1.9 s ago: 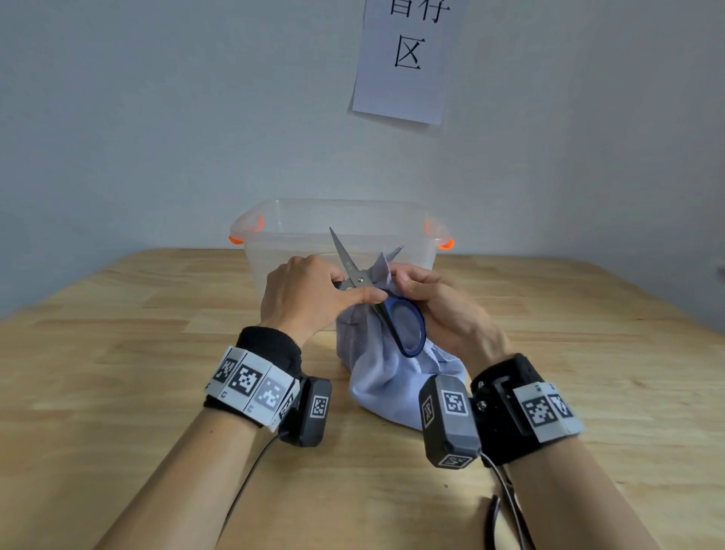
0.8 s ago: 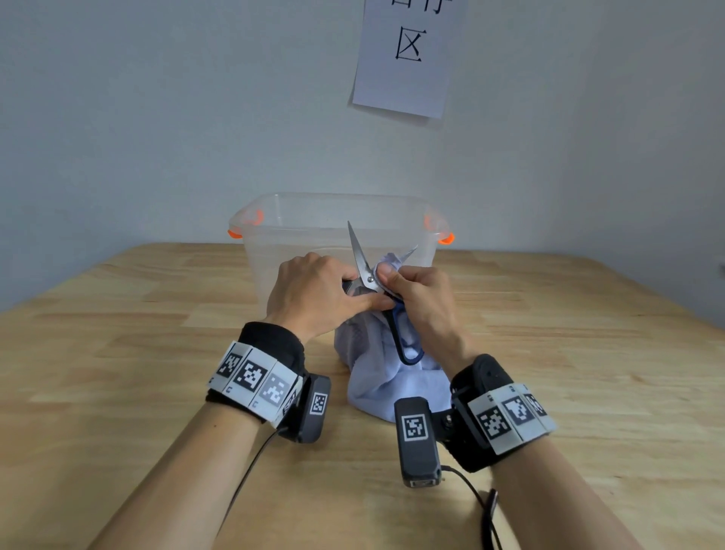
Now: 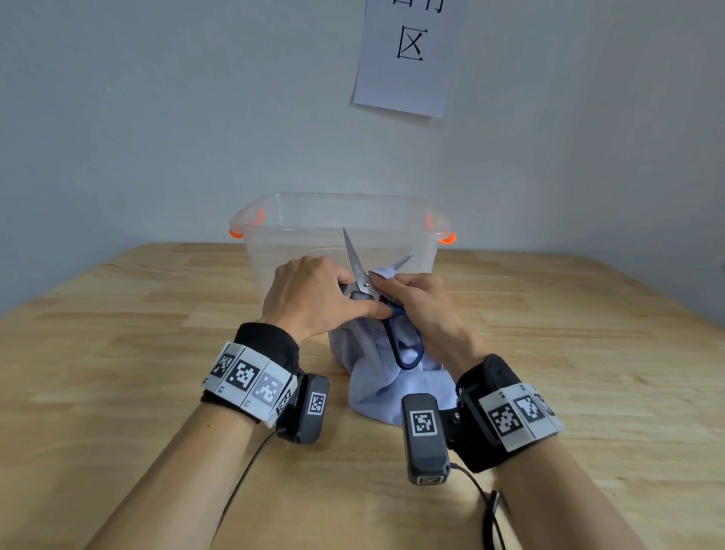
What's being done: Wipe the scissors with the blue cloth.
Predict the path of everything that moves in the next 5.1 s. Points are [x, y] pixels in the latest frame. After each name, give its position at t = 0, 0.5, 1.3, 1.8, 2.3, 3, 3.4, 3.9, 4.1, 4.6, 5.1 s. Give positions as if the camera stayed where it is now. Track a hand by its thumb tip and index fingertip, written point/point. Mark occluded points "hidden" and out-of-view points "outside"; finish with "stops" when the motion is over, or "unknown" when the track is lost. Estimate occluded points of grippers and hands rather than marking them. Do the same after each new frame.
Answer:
blue-handled scissors: [376, 297] [376, 298] [373, 286] [372, 281] [380, 289] [376, 292] stops
left hand: [392, 310]/[328, 303] [392, 312]/[325, 302] [395, 298]/[324, 296] [393, 292]/[323, 292] [402, 300]/[339, 300] [398, 305]/[325, 296] stops
right hand: [370, 273]/[370, 298] [378, 282]/[371, 299] [395, 267]/[373, 281] [390, 271]/[394, 281] [378, 263]/[386, 300] [379, 275]/[382, 302] [378, 266]/[377, 294] [377, 276]/[376, 300] [375, 263]/[376, 299] [377, 274]/[385, 300] [378, 283]/[365, 292]

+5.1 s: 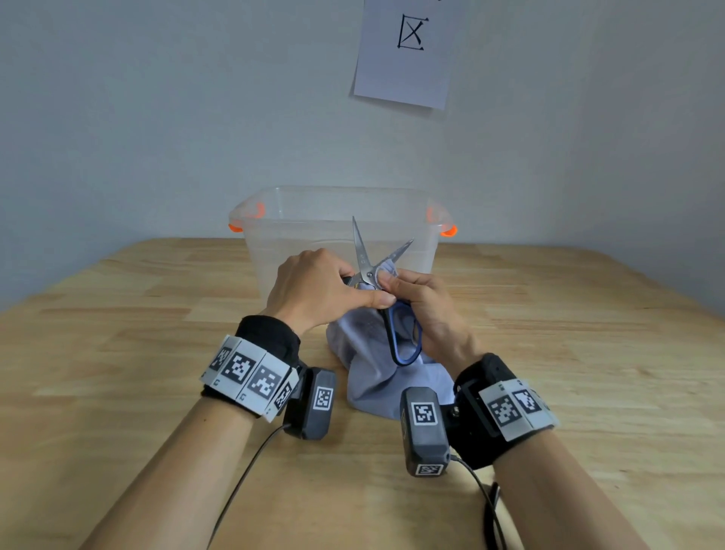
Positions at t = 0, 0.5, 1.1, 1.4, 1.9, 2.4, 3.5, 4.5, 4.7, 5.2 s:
blue-handled scissors: [376, 288] [378, 290] [382, 289] [381, 288] [376, 287] [374, 288] [378, 292] [364, 326] [358, 343] [358, 399]
light blue cloth: [381, 358] [381, 358] [386, 356] [387, 354] [382, 353] [381, 354] [380, 354] [387, 375] [389, 387] [393, 374]
left hand: [396, 298]/[329, 292] [399, 299]/[336, 299] [397, 300]/[333, 294] [396, 301]/[332, 296] [393, 299]/[333, 295] [391, 299]/[332, 297] [393, 304]/[332, 294] [386, 330]/[326, 339] [386, 350]/[336, 357] [377, 402]/[311, 420]
right hand: [378, 276]/[366, 285] [381, 265]/[373, 288] [388, 255]/[389, 286] [392, 253]/[407, 287] [382, 249]/[376, 283] [378, 255]/[369, 290] [387, 254]/[384, 286] [363, 289]/[373, 314] [354, 310]/[368, 335] [357, 351]/[367, 364]

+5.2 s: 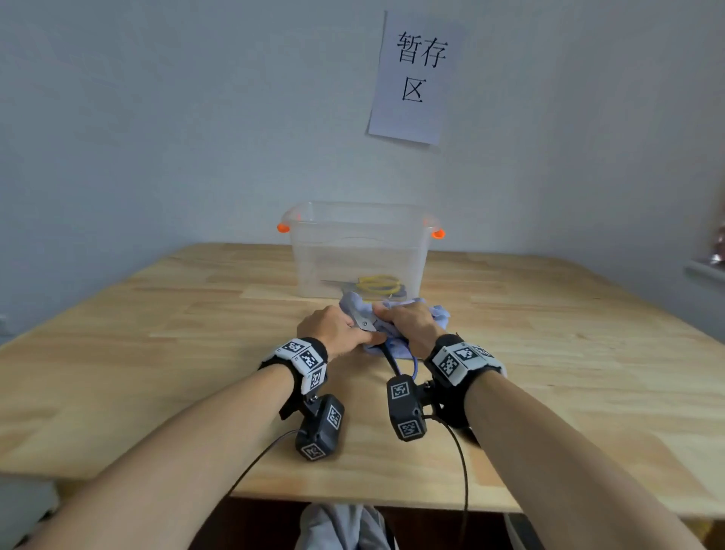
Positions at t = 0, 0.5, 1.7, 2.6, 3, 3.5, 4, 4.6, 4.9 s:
blue-handled scissors: [374, 330] [381, 341] [365, 308] [372, 309] [370, 309] [377, 314] [377, 317] [370, 320] [368, 320]
light blue cloth: [397, 322] [386, 318] [408, 323] [395, 329] [397, 329] [396, 333] stops
left hand: [386, 334]/[345, 339] [392, 332]/[354, 341] [378, 314]/[333, 309] [387, 314]/[341, 311] [386, 312]/[342, 311] [391, 315]/[344, 310] [396, 321]/[352, 324] [391, 324]/[343, 324] [389, 325]/[350, 332]
right hand: [372, 307]/[379, 315] [383, 300]/[392, 307] [412, 292]/[407, 297] [384, 301]/[380, 304] [382, 293]/[378, 297] [378, 296]/[377, 307] [387, 290]/[388, 307] [375, 302]/[377, 314] [385, 290]/[388, 306]

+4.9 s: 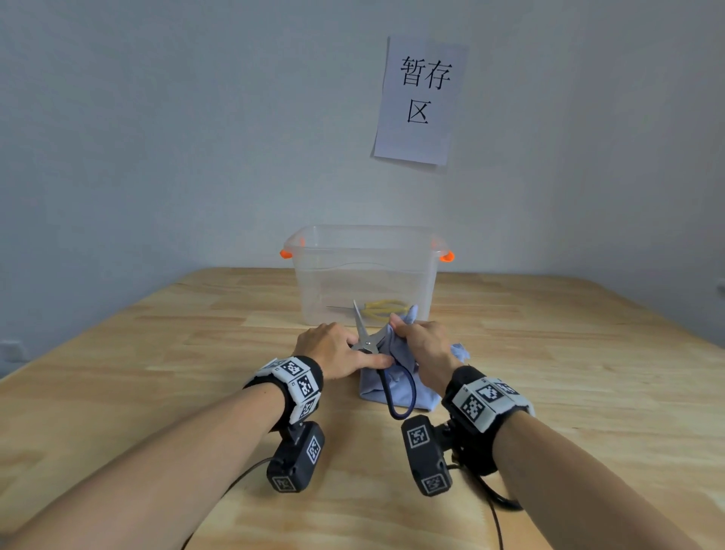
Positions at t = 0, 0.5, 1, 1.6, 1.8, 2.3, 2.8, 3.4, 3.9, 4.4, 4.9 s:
left hand: [394, 360]/[353, 367] [392, 361]/[347, 368] [393, 361]/[350, 372] [391, 360]/[345, 364] [388, 361]/[342, 362] [389, 363]/[340, 365] [383, 366]/[335, 366] [381, 362]/[336, 363] [390, 364]/[342, 363] [394, 370]/[341, 360] [381, 355]/[347, 365]
right hand: [390, 320]/[393, 337] [379, 334]/[380, 348] [386, 319]/[388, 335] [382, 324]/[383, 341] [377, 327]/[380, 342] [381, 319]/[384, 337] [373, 334]/[377, 342] [401, 326]/[397, 342] [388, 340]/[375, 350] [396, 328]/[388, 339] [407, 329]/[404, 348]

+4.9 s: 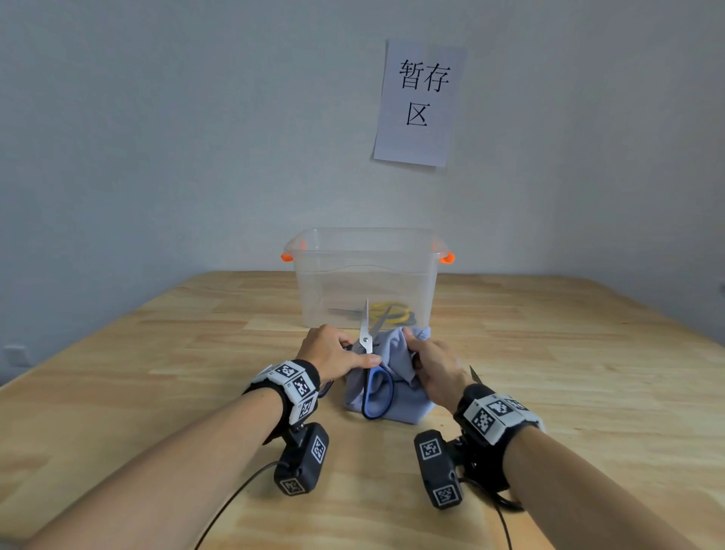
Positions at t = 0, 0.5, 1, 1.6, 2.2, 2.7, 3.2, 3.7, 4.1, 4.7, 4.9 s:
blue-handled scissors: [368, 355] [368, 356] [368, 360] [371, 357] [374, 361] [372, 357] [373, 363] stops
left hand: [381, 357]/[348, 368] [386, 361]/[364, 363] [390, 380]/[366, 367] [395, 375]/[356, 360] [398, 383]/[359, 366] [395, 378]/[349, 365] [393, 378]/[358, 364] [401, 383]/[361, 367] stops
right hand: [407, 331]/[405, 350] [383, 332]/[382, 349] [374, 341]/[377, 354] [375, 340]/[379, 351] [372, 341]/[375, 343] [386, 337]/[386, 346] [365, 340]/[379, 352] [370, 340]/[388, 328] [377, 354]/[384, 332] [374, 339]/[379, 341] [372, 339]/[381, 341]

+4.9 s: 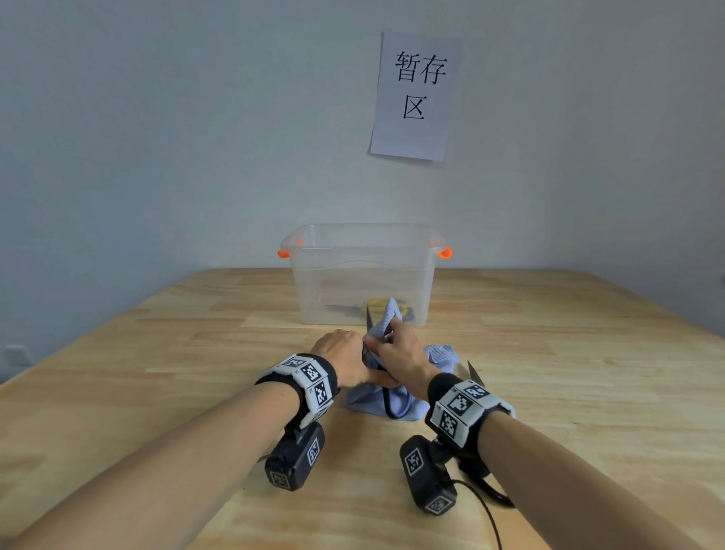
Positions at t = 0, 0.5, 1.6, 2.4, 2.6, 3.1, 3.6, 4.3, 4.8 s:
right hand: [369, 335]/[378, 337] [375, 337]/[376, 343] [369, 344]/[384, 347] [378, 342]/[386, 348] [373, 341]/[381, 349] [366, 341]/[379, 349] [369, 352]/[371, 359] [362, 342]/[373, 353] [366, 341]/[378, 349]

